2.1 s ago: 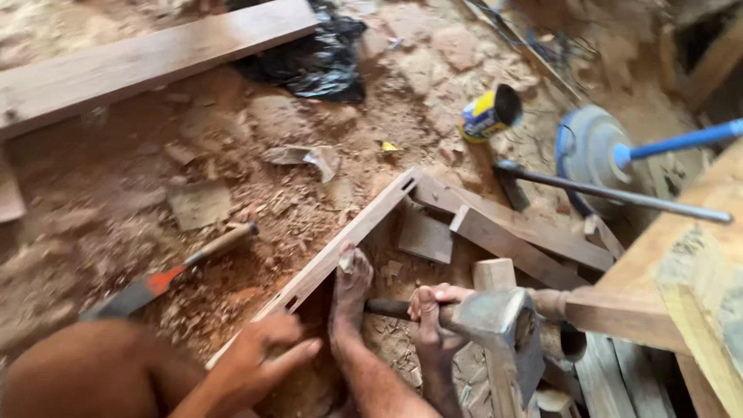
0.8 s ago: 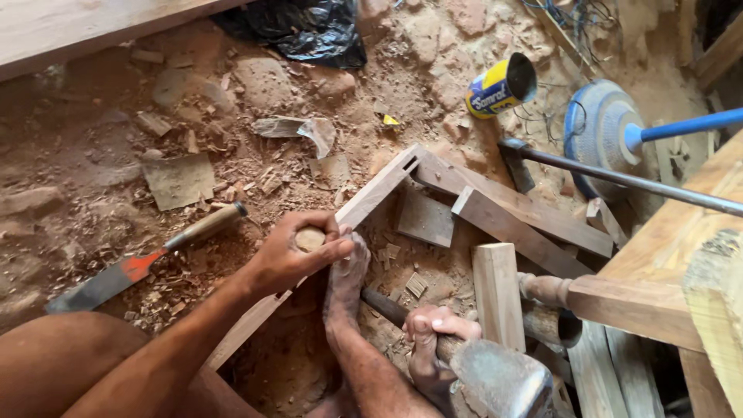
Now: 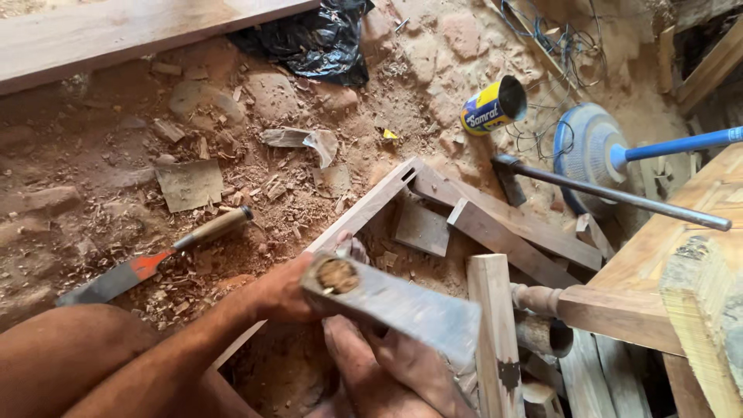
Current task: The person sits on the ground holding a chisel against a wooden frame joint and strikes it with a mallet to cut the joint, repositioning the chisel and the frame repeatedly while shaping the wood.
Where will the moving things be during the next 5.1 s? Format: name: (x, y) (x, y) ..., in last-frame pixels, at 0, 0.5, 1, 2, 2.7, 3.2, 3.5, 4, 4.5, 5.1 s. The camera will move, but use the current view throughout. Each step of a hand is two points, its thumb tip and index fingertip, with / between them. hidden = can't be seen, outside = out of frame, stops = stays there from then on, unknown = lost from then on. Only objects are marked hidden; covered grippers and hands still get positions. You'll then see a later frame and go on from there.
narrow chisel with round wooden handle: hidden hidden (345, 260) (350, 258) (355, 242) (359, 202) (204, 271) (201, 289) (311, 248) (324, 276)
steel adze hammer with dark handle: (383, 304) (387, 287) (423, 257) (468, 319) (493, 318) (491, 326) (497, 334) (486, 339) (477, 347) (478, 350)
left hand: (347, 305)/(343, 299) (351, 301)/(353, 291) (356, 275)/(356, 273) (360, 264)/(361, 242) (365, 240)/(359, 231) (361, 215)/(362, 201) (289, 271)/(274, 267) (274, 289)/(271, 289) (339, 263)/(327, 252) (358, 293)/(339, 283)
right hand: (372, 323)/(382, 305) (421, 313)/(420, 299) (384, 303)/(390, 282) (407, 292)/(418, 285) (430, 291)/(455, 286) (423, 297)/(447, 293) (432, 302)/(459, 300) (421, 306)/(446, 302) (413, 310)/(436, 305) (411, 309)/(435, 305)

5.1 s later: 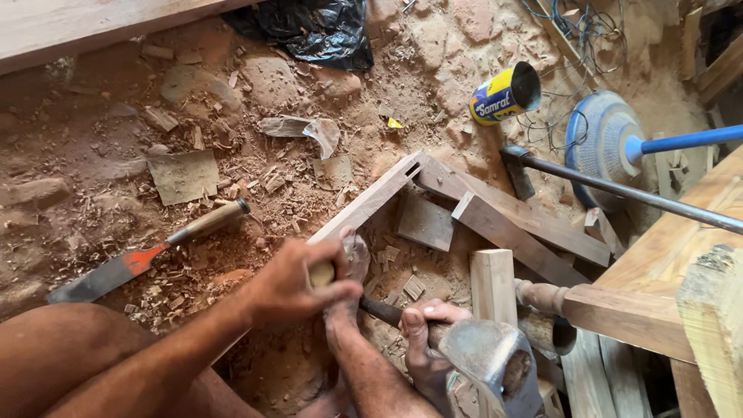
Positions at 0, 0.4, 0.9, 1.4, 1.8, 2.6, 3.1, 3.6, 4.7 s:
narrow chisel with round wooden handle: (320, 273) hidden hidden hidden (351, 242) (356, 234) (350, 242) (300, 269) (325, 247)
steel adze hammer with dark handle: (478, 354) (395, 323) (377, 293) (390, 265) (477, 316) (487, 348) (486, 354) (501, 365) (483, 366)
left hand: (355, 292)/(336, 280) (342, 307)/(326, 304) (343, 297)/(337, 290) (345, 278)/(348, 273) (383, 250)/(358, 239) (369, 237)/(357, 238) (365, 231)/(353, 236) (325, 279)/(310, 271) (358, 267)/(344, 267)
right hand: (410, 309)/(435, 305) (374, 321)/(388, 309) (364, 312)/(381, 297) (359, 310)/(372, 290) (410, 287)/(432, 288) (425, 310)/(447, 310) (426, 310)/(446, 308) (434, 315)/(457, 316) (416, 316)/(439, 315)

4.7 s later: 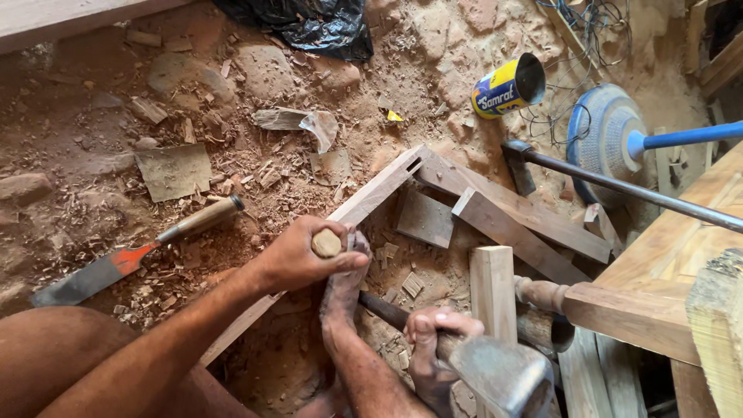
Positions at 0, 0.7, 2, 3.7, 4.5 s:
narrow chisel with round wooden handle: (326, 244) (339, 271) (358, 253) (345, 271) hidden
steel adze hammer with dark handle: (488, 367) (679, 405) (485, 367) (674, 391) (387, 273)
left hand: (361, 265)/(345, 264) (349, 293)/(339, 288) (383, 251)/(378, 192) (369, 298)/(357, 284) (353, 297)/(359, 279)
right hand: (419, 315)/(443, 315) (621, 366)/(626, 321) (356, 257)/(366, 257) (529, 337)/(531, 331) (367, 312)/(372, 290)

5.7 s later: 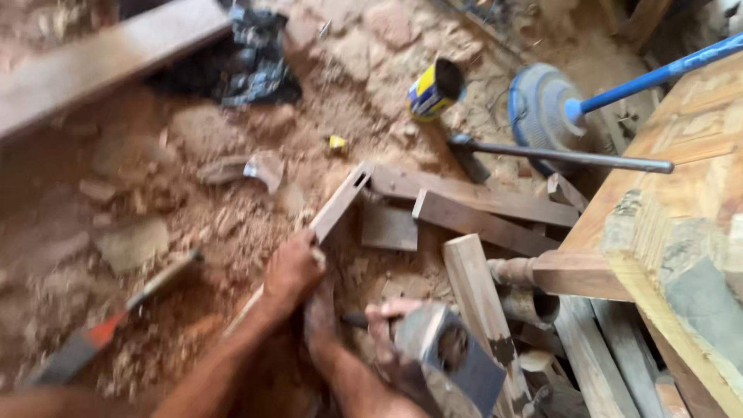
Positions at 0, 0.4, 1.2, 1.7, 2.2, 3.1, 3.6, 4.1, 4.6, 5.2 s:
narrow chisel with round wooden handle: (313, 255) (310, 235) (294, 285) (297, 293) (293, 314) (310, 281) (317, 266) (306, 236) (301, 308) (307, 274)
steel adze hammer with dark handle: (437, 344) (440, 351) (435, 364) (435, 362) (414, 315) (340, 302) (438, 342) (437, 355) (450, 359) (441, 366)
left hand: (321, 254)/(316, 244) (336, 249)/(315, 243) (325, 305)/(310, 297) (324, 306)/(308, 307) (316, 325)/(304, 317) (303, 335)/(300, 319) (319, 278)/(328, 266) (336, 249)/(321, 234) (329, 332)/(313, 319) (333, 286)/(312, 281)
right hand: (360, 311)/(377, 307) (376, 319)/(394, 315) (374, 332)/(391, 326) (370, 332)/(389, 325) (348, 334)/(360, 315) (318, 338)/(327, 316) (375, 323)/(389, 321) (369, 328)/(385, 325) (382, 339)/(402, 327) (374, 342)/(394, 333)

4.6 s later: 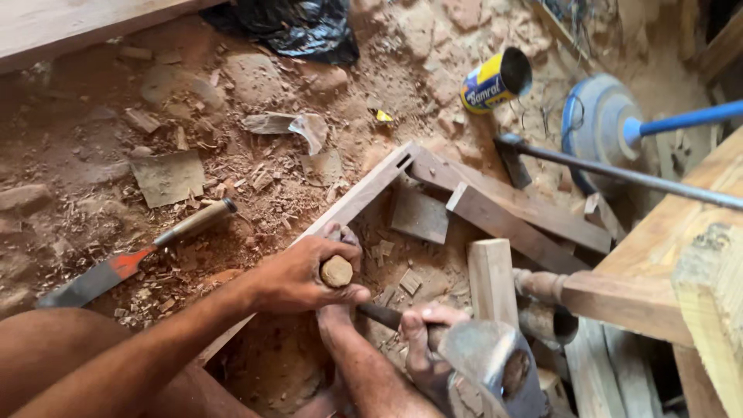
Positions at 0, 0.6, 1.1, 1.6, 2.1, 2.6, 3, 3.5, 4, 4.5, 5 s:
narrow chisel with round wooden handle: (336, 272) (344, 239) (347, 235) (348, 262) (336, 264) (329, 272) (328, 265) (327, 256) (337, 235) (336, 241) (340, 203)
steel adze hammer with dark handle: (478, 354) (473, 359) (477, 354) (507, 294) (663, 368) (646, 387) (377, 282) (471, 333) (458, 320) (460, 341) (473, 348)
left hand: (362, 300)/(344, 285) (370, 257)/(347, 247) (377, 258)/(353, 255) (364, 283)/(356, 264) (349, 292)/(343, 274) (341, 297)/(345, 272) (338, 292)/(347, 275) (347, 272)/(338, 276) (361, 247)/(343, 246) (360, 240)/(353, 224) (368, 232)/(352, 228)
right hand: (409, 320)/(432, 312) (403, 321)/(426, 317) (409, 324)/(429, 315) (409, 299)/(420, 299) (463, 313)/(468, 292) (488, 313)/(482, 308) (346, 311)/(353, 298) (399, 293)/(420, 293) (402, 286)/(420, 290) (400, 301)/(422, 301) (403, 306)/(421, 310)

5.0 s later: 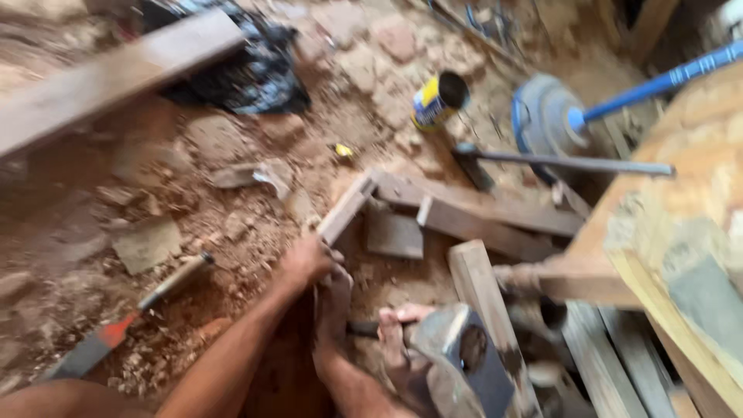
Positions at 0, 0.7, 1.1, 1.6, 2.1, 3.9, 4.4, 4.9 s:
narrow chisel with round wooden handle: (313, 236) (313, 277) (318, 273) (329, 262) (319, 278) (290, 290) hidden hidden
steel adze hammer with dark handle: (453, 344) (465, 351) (454, 350) (462, 355) (506, 321) (429, 293) stops
left hand: (344, 257)/(329, 257) (343, 294)/(322, 290) (345, 285)/(324, 282) (355, 282)/(337, 279) (344, 295)/(324, 291) (334, 291)/(319, 297) (328, 270)/(307, 283) (348, 248)/(334, 246)
right hand: (384, 318)/(399, 319) (400, 323)/(418, 322) (391, 325)/(409, 321) (399, 331)/(416, 326) (427, 304)/(446, 302) (346, 292)/(354, 281) unknown

